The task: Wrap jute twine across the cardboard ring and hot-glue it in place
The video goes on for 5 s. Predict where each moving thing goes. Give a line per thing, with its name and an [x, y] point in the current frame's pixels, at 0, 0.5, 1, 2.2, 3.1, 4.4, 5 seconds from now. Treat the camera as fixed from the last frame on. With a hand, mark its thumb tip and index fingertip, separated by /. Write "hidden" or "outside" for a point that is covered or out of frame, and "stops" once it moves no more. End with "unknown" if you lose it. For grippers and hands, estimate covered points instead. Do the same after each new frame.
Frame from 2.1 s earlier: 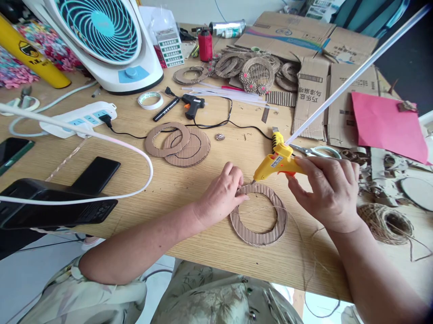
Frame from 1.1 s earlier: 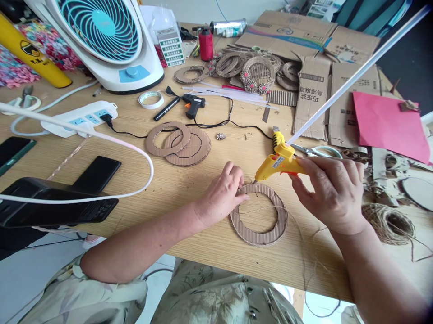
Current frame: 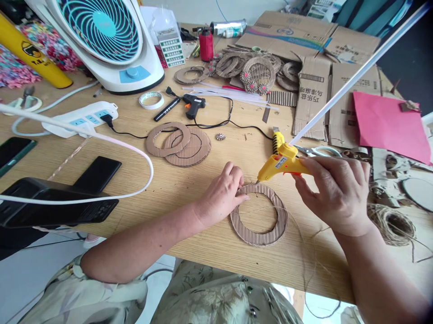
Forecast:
yellow hot glue gun: [283, 163] [282, 163] [285, 163] [286, 164] [283, 151] stops
left hand: [245, 198]/[242, 187] [245, 198]/[242, 187] [245, 198]/[242, 187] [245, 198]/[242, 186] [251, 196]/[253, 191] [246, 194]/[253, 190] [246, 192]/[255, 185]
right hand: [297, 176]/[300, 158] [298, 176]/[299, 159] [298, 175]/[303, 160] [299, 175]/[304, 160] [289, 164]/[295, 148] [273, 190]/[274, 192] [272, 190]/[274, 192]

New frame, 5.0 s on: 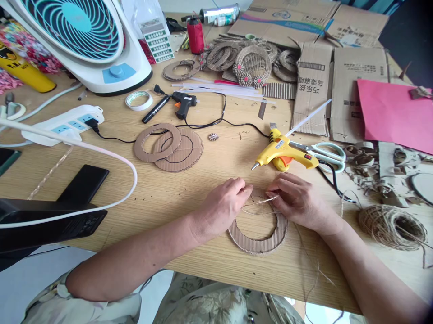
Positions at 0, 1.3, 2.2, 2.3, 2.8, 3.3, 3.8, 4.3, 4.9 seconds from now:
jute twine strand: [267, 200] [267, 199] [272, 185] [274, 192] [279, 187] [274, 189] [266, 197] [267, 207] [268, 191]
left hand: [241, 197]/[251, 188] [242, 198]/[250, 191] [238, 198]/[257, 188] [238, 197]/[258, 188] [243, 199]/[255, 183] [238, 199]/[243, 186] [255, 197]/[256, 195] [265, 216]/[264, 215] [250, 196]/[269, 181]
right hand: [269, 194]/[271, 196] [271, 196]/[268, 197] [281, 191]/[281, 193] [288, 189]/[287, 191] [296, 188]/[294, 189] [290, 187]/[285, 185] [277, 189]/[266, 187] [270, 197]/[266, 193] [272, 195]/[268, 189]

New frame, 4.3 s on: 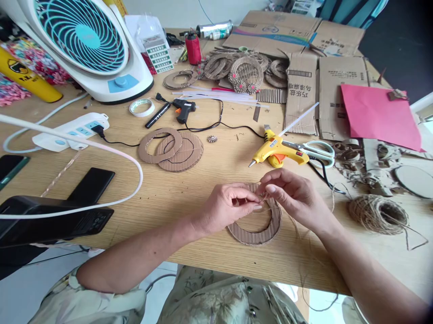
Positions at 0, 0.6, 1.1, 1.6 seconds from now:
jute twine strand: [263, 198] [263, 184] [270, 195] [262, 181]
left hand: [262, 207]/[261, 206] [248, 190]/[264, 175] [237, 194]/[245, 169] [255, 184]/[263, 182]
right hand: [265, 188]/[262, 186] [267, 186]/[263, 182] [279, 179]/[275, 167] [267, 186]/[260, 184]

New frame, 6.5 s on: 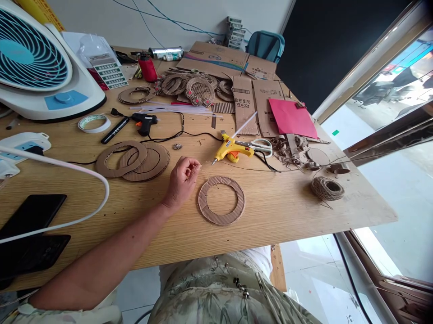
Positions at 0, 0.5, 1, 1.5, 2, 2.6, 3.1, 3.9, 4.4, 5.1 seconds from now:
yellow hot glue gun: [231, 148] [231, 148] [231, 148] [231, 148] [231, 148] [231, 148] [231, 148] [231, 148] [230, 149] [241, 150]
jute twine strand: [257, 170] [259, 180] [239, 180] [220, 180] [221, 182] [224, 181] [227, 182] [233, 186] [231, 186] [229, 201]
left hand: [199, 165]/[199, 169] [202, 168]/[202, 172] [208, 173]/[208, 176] [212, 178]/[213, 179] [214, 179]/[213, 183] [212, 179]/[212, 181] [214, 177]/[214, 179] [216, 190]/[217, 191] [216, 189]/[217, 191] [215, 203]/[217, 203]

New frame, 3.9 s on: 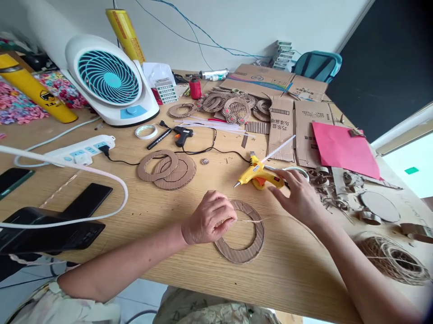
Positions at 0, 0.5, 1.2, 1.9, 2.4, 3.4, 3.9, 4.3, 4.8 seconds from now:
yellow hot glue gun: [257, 172] [257, 173] [269, 180] [265, 183] [257, 184] [268, 181] [263, 186] [260, 189] [259, 189]
corrugated cardboard ring: [239, 231] [239, 231] [239, 231] [239, 231] [239, 231] [230, 239] stops
jute twine strand: [253, 221] [252, 221] [246, 238] [245, 238] [246, 230] [243, 226] [243, 219] [242, 221] [242, 227]
left hand: [233, 219]/[234, 221] [234, 219]/[234, 221] [230, 234]/[232, 235] [228, 231]/[228, 234] [230, 229]/[229, 227] [226, 213]/[224, 214] [227, 214]/[225, 197] [228, 215]/[222, 201] [227, 216]/[219, 205]
right hand: [270, 188]/[272, 172] [256, 184]/[264, 173] [268, 196]/[282, 179] [265, 198]/[278, 181] [259, 199]/[270, 182] [268, 196]/[282, 180] [265, 201]/[277, 184] [264, 204]/[272, 186] [263, 203]/[271, 186]

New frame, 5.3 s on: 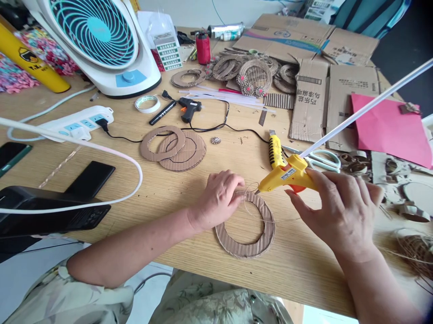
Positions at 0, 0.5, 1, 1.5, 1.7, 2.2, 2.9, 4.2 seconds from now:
yellow hot glue gun: [290, 175] [313, 169] [295, 172] [284, 172] [283, 172] [283, 173] [284, 174] [286, 176]
left hand: [240, 194]/[243, 189] [259, 195]/[266, 188] [244, 197]/[243, 193] [243, 203]/[240, 193] stops
right hand: [292, 190]/[309, 171] [312, 188]/[333, 166] [295, 189]/[315, 168] [285, 189]/[301, 168] [286, 189]/[301, 168] [287, 189]/[300, 170] [289, 190]/[302, 172] [292, 190]/[304, 173]

